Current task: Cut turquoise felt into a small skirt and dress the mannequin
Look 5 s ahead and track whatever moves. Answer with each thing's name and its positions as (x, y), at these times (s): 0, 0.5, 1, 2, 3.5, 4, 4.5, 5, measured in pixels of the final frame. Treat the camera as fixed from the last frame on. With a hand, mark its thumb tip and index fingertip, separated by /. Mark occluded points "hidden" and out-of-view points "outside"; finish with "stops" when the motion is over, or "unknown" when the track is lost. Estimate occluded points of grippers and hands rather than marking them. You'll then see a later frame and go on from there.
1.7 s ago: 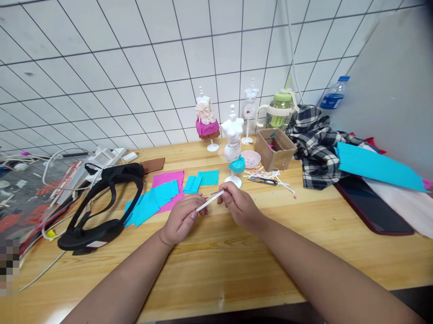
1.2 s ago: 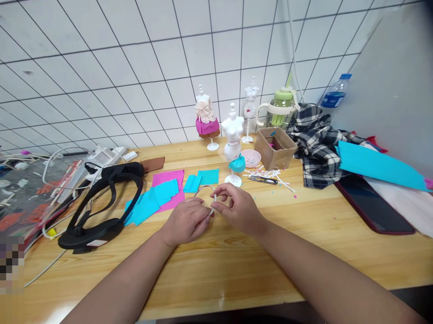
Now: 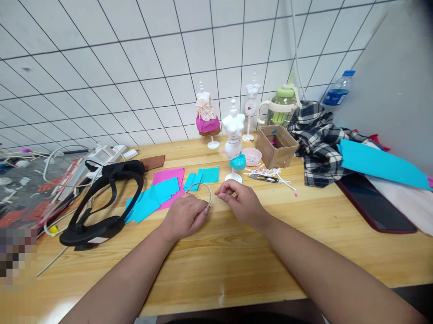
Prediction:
curled white tape strip: (206, 186) (211, 188) (184, 179) (186, 183) stops
short white tape piece: hidden hidden (211, 210) (215, 202) (211, 197) (212, 202) (208, 200) (211, 198)
left hand: (206, 208)/(205, 215) (203, 205)/(200, 216) (178, 186)/(185, 201) (214, 208)/(216, 211) (204, 200)/(208, 206) (212, 204)/(216, 210) (206, 203)/(209, 209) (205, 203)/(207, 214)
right hand: (220, 194)/(221, 197) (222, 193)/(221, 183) (223, 201)/(228, 206) (224, 195)/(222, 185) (213, 207)/(203, 201) (216, 203)/(213, 203) (213, 208)/(206, 204) (215, 207)/(206, 203)

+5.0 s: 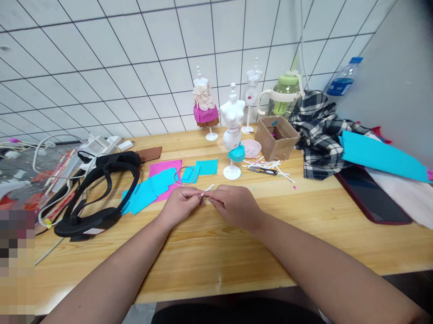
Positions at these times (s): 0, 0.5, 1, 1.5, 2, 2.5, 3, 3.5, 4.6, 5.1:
short white tape piece: (208, 190) (208, 196) (208, 199) (218, 196) (255, 178) hidden hidden hidden hidden hidden
left hand: (202, 195)/(204, 205) (208, 199)/(206, 212) (206, 201)/(207, 211) (207, 201)/(214, 204) (201, 194)/(205, 198) (204, 195)/(209, 198) (202, 200)/(207, 202) (209, 196)/(212, 183) (205, 188)/(202, 200) (206, 189)/(202, 200)
right hand: (212, 199)/(203, 195) (212, 197)/(211, 198) (212, 199)/(211, 201) (224, 192)/(224, 194) (260, 172)/(261, 177) (266, 161)/(266, 163) (210, 199)/(207, 200) (229, 190)/(227, 193) (218, 197)/(216, 202) (216, 195)/(208, 194)

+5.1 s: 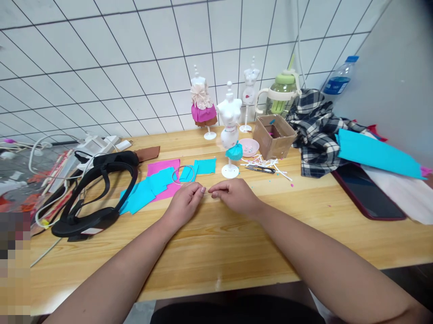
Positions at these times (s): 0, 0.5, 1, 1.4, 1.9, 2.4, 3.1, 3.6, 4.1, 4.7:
curled white tape strip: (181, 174) (181, 174) (181, 174) (181, 174) (181, 174) (182, 173) (179, 165) stops
turquoise felt rectangle: (205, 167) (205, 167) (205, 167) (205, 167) (205, 167) (205, 167) (205, 167) (204, 172) (215, 196) (221, 189)
left hand: (205, 188)/(201, 199) (205, 189)/(204, 199) (233, 215)/(227, 211) (261, 206)/(251, 198) (254, 201)/(251, 191) (182, 186)/(179, 177) (175, 174)/(176, 168) (203, 186)/(206, 179) (206, 190)/(209, 185) (215, 213)/(216, 200)
right hand: (214, 193)/(207, 193) (210, 196)/(205, 194) (263, 174)/(259, 176) (259, 175)/(258, 177) (266, 163)/(264, 165) (244, 165)/(240, 164) (234, 175)/(230, 175) (227, 181)/(223, 183) (223, 204)/(217, 194) (223, 204)/(219, 200)

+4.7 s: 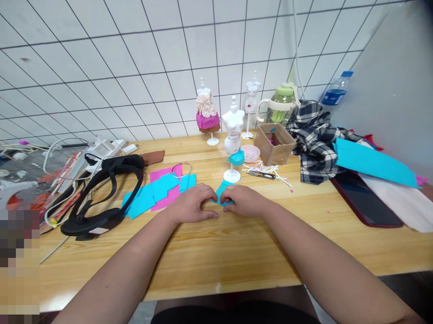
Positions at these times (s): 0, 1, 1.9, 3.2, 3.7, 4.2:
left hand: (218, 216)/(219, 203) (216, 199)/(222, 188) (213, 198)/(220, 185) (215, 196)/(217, 196) (215, 197)/(219, 195) (212, 195)/(215, 194)
right hand: (225, 207)/(221, 203) (226, 198)/(221, 193) (225, 195)/(223, 194) (224, 194)/(221, 194) (226, 195)/(221, 195) (224, 196)/(222, 190)

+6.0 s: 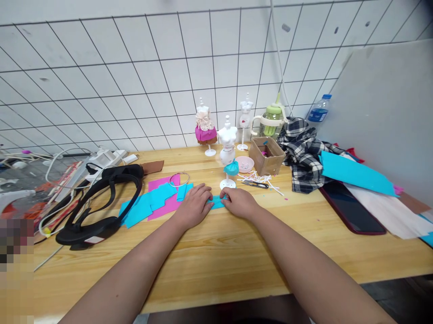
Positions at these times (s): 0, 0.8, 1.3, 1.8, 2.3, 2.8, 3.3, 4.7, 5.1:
turquoise felt rectangle: (217, 202) (220, 202) (217, 201) (211, 205) (212, 196) (207, 202) (213, 195) (209, 194) (198, 185)
left hand: (213, 203)/(213, 201) (214, 203)/(214, 205) (213, 201)/(217, 194) (214, 211)/(218, 203) (211, 198)/(212, 193) (209, 199)/(206, 205) (215, 195)/(213, 199) (217, 202)/(216, 202) (205, 191)/(203, 193)
right hand: (223, 201)/(222, 198) (220, 207)/(219, 202) (224, 200)/(221, 197) (222, 205)/(223, 205) (222, 195)/(220, 195) (221, 196)/(218, 197) (210, 202)/(216, 195) (216, 204)/(216, 191) (255, 182)/(257, 182)

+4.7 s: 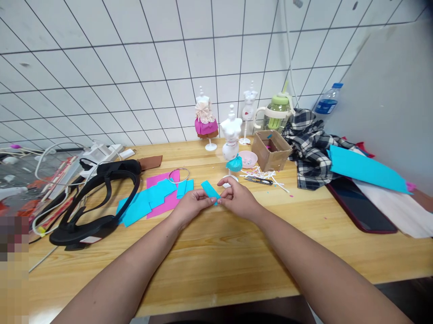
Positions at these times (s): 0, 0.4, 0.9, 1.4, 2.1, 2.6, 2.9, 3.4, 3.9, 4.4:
turquoise felt rectangle: (210, 191) (198, 182) (197, 181) (194, 180) (199, 183) (201, 184) (202, 185) (201, 185) (203, 185) (198, 182)
small black thread snips: (260, 180) (254, 178) (255, 179) (255, 179) (211, 211) (212, 213) (213, 211) (213, 211) (213, 212) (210, 201)
left hand: (219, 200)/(218, 199) (207, 188)/(204, 190) (205, 186)/(204, 188) (202, 184)/(198, 186) (208, 187)/(201, 192) (211, 188)/(203, 195) (211, 188)/(205, 195) (211, 187)/(205, 195) (211, 188)/(205, 196) (206, 187)/(198, 191)
right hand: (218, 202)/(218, 188) (259, 178)/(261, 178) (255, 179)/(259, 177) (257, 185)/(258, 183) (206, 204)/(207, 211) (207, 204)/(205, 208) (208, 204)/(207, 209) (207, 204)/(207, 208) (208, 204)/(208, 210) (212, 201)/(212, 211)

